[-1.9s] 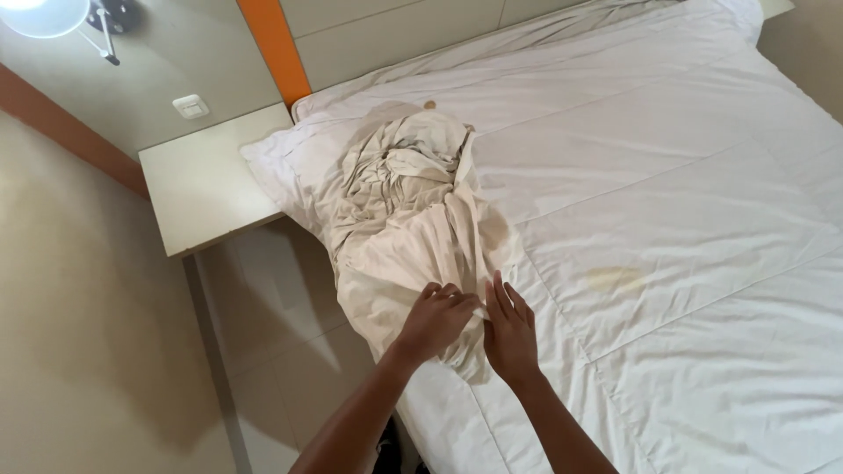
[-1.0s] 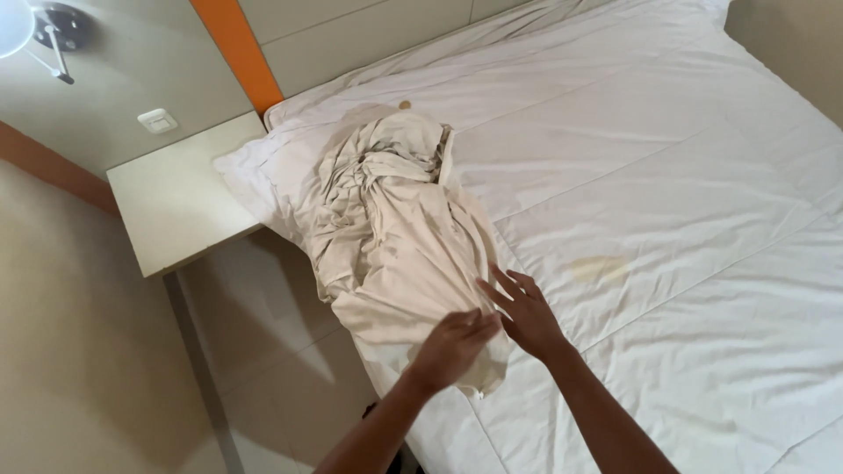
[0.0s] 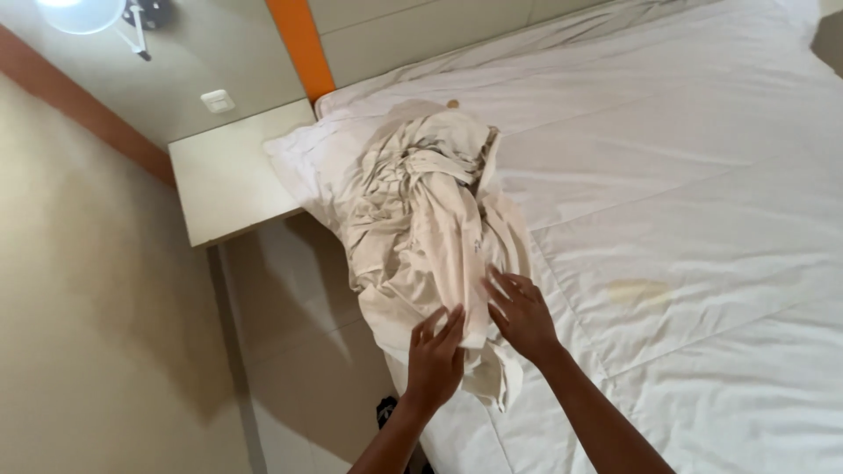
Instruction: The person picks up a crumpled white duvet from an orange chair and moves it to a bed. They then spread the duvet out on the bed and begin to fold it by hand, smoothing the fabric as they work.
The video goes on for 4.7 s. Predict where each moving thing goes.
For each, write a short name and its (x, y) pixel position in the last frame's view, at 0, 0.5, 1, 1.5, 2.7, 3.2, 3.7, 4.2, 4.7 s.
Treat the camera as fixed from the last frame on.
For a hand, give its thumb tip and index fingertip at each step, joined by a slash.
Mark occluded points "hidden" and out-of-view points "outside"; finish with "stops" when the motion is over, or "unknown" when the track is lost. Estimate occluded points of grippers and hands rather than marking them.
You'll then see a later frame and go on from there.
crumpled off-white duvet cover: (435, 244) (428, 242) (420, 239) (427, 228) (425, 222) (418, 237) (421, 249) (414, 260) (407, 256)
left hand: (457, 347)/(464, 312) (441, 358)/(413, 309) (372, 304)/(371, 275) (425, 268)/(407, 240) (455, 285)/(459, 273) (428, 311)/(427, 294) (385, 283)/(386, 268) (469, 357)/(472, 342) (417, 315)/(427, 272)
right hand: (492, 307)/(483, 278) (461, 296)/(436, 276) (441, 293)/(446, 258) (471, 311)/(464, 280) (476, 282)/(479, 248) (482, 309)/(448, 286) (491, 356)/(456, 333) (484, 329)/(463, 287) (501, 347)/(470, 322)

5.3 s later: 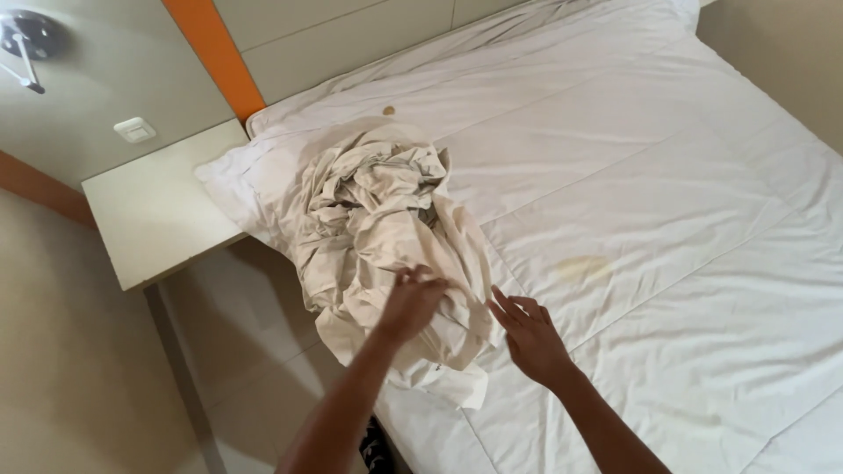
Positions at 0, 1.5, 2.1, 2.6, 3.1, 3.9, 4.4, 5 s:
crumpled off-white duvet cover: (393, 250) (397, 251) (382, 245) (383, 250) (380, 245) (388, 280) (401, 354) (431, 393)
left hand: (436, 292)/(447, 290) (450, 301)/(457, 273) (412, 337)/(393, 284) (397, 333)/(402, 310) (402, 334)/(413, 313) (396, 375)/(407, 351) outside/(452, 468) outside
right hand: (512, 333)/(489, 300) (513, 330)/(526, 290) (416, 324)/(413, 277) (431, 333)/(426, 293) (441, 320)/(418, 299) (511, 379)/(483, 349) outside/(477, 445) outside

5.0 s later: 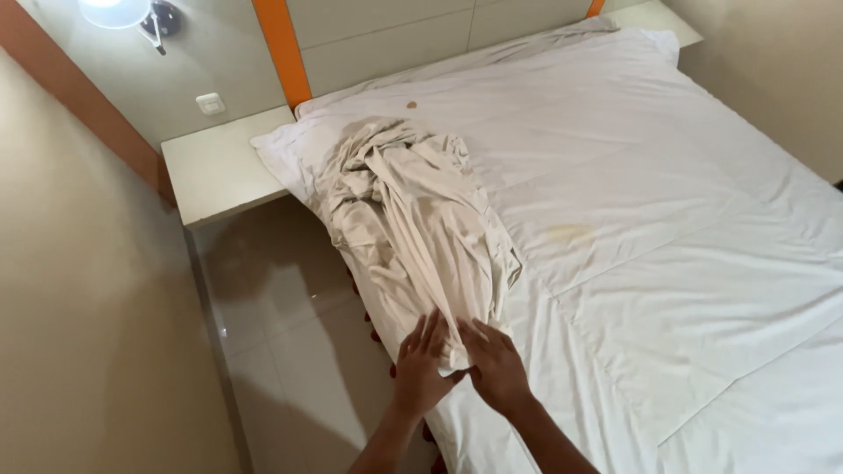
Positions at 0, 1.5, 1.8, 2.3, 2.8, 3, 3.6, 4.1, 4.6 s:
crumpled off-white duvet cover: (415, 234) (424, 276) (429, 279) (421, 279) (422, 282) (424, 287) (438, 290) (449, 299) (461, 306)
left hand: (464, 371)/(445, 321) outside/(494, 452) (487, 467)/(450, 431) (457, 455)/(474, 425) outside outside/(494, 467) (471, 444)/(492, 411) outside/(561, 458) outside
right hand: (478, 362)/(461, 325) outside/(531, 459) outside outside outside/(512, 452) outside outside outside/(576, 437) outside/(585, 471)

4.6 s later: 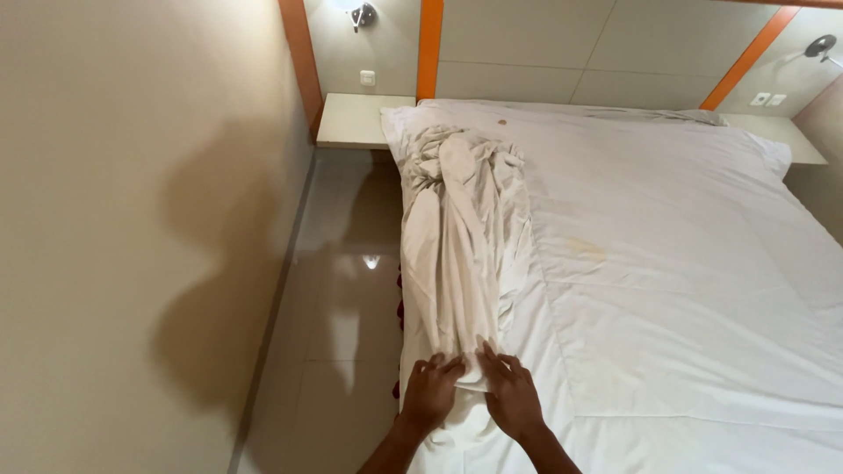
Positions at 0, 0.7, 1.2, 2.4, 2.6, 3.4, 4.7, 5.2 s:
crumpled off-white duvet cover: (461, 250) (460, 276) (460, 276) (460, 276) (460, 276) (460, 276) (460, 276) (434, 264)
left hand: (446, 379)/(462, 359) (426, 414)/(424, 382) (395, 458)/(387, 416) outside/(450, 468) outside/(470, 460) (494, 421)/(473, 390) (469, 297)/(447, 266) (467, 314)/(450, 284)
right hand: (491, 395)/(480, 352) (521, 413)/(522, 363) (535, 444)/(544, 391) outside/(641, 443) outside/(657, 430) (609, 401)/(605, 359) (479, 302)/(474, 268) (483, 300)/(468, 287)

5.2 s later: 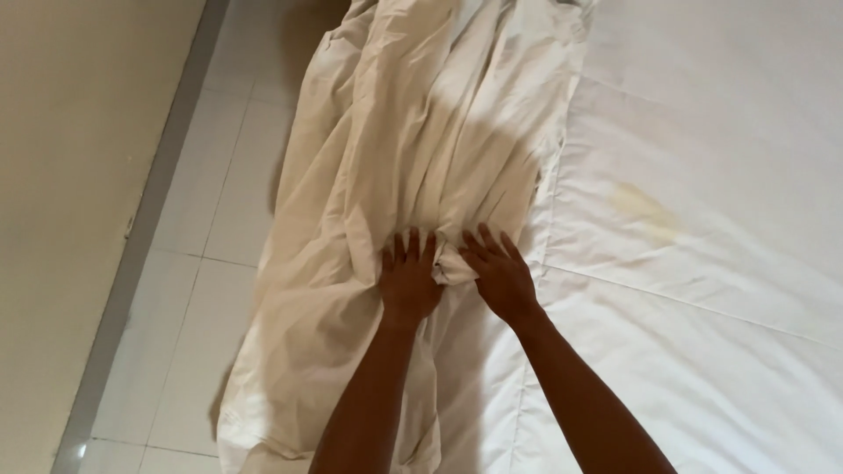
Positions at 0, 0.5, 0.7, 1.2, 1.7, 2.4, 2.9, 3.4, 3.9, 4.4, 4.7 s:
crumpled off-white duvet cover: (408, 198) (433, 210) (451, 223) (477, 263) (498, 323) stops
left hand: (451, 289)/(431, 233) (520, 332)/(525, 292) (567, 365)/(576, 321) (633, 455)/(638, 408) (612, 469)/(599, 421) outside/(504, 470) outside outside outside (86, 422)/(83, 348) (132, 323)/(135, 253)
right hand: (482, 274)/(461, 247) (580, 325)/(556, 295) (636, 359)/(612, 329) (719, 466)/(689, 421) outside/(694, 435) outside outside outside outside/(469, 454) (410, 406)/(441, 352) (433, 362)/(469, 313)

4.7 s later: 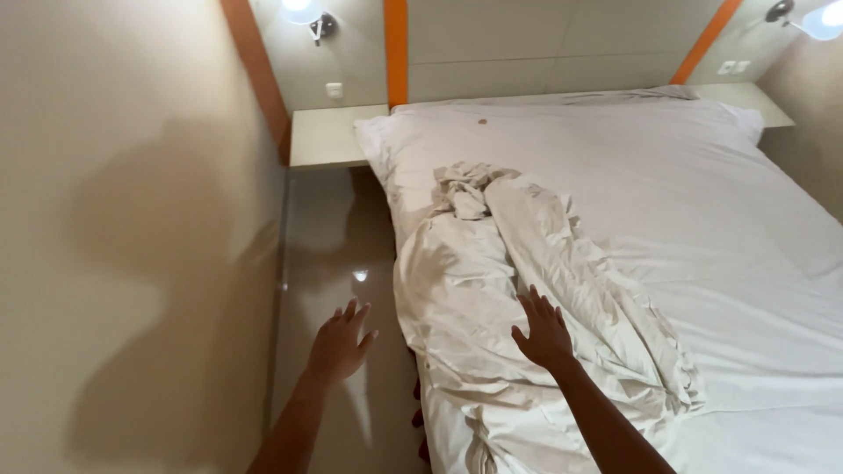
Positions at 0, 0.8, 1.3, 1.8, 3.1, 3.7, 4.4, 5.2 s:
crumpled off-white duvet cover: (527, 316) (527, 316) (527, 316) (527, 316) (552, 258) (567, 265) (562, 262) (553, 270)
left hand: (375, 332)/(365, 304) (401, 228)/(401, 210) (436, 199)/(438, 186) (474, 196)/(477, 187) (509, 174)/(531, 161) (531, 171)/(544, 158) (514, 191)/(520, 176) (503, 194)/(508, 193)
right hand: (514, 328)/(521, 293) (500, 249)/(511, 225) (510, 221)/(521, 200) (508, 206)/(523, 180) (524, 203)/(548, 182) (581, 217)/(591, 194) (540, 189)/(539, 172) (546, 195)/(546, 186)

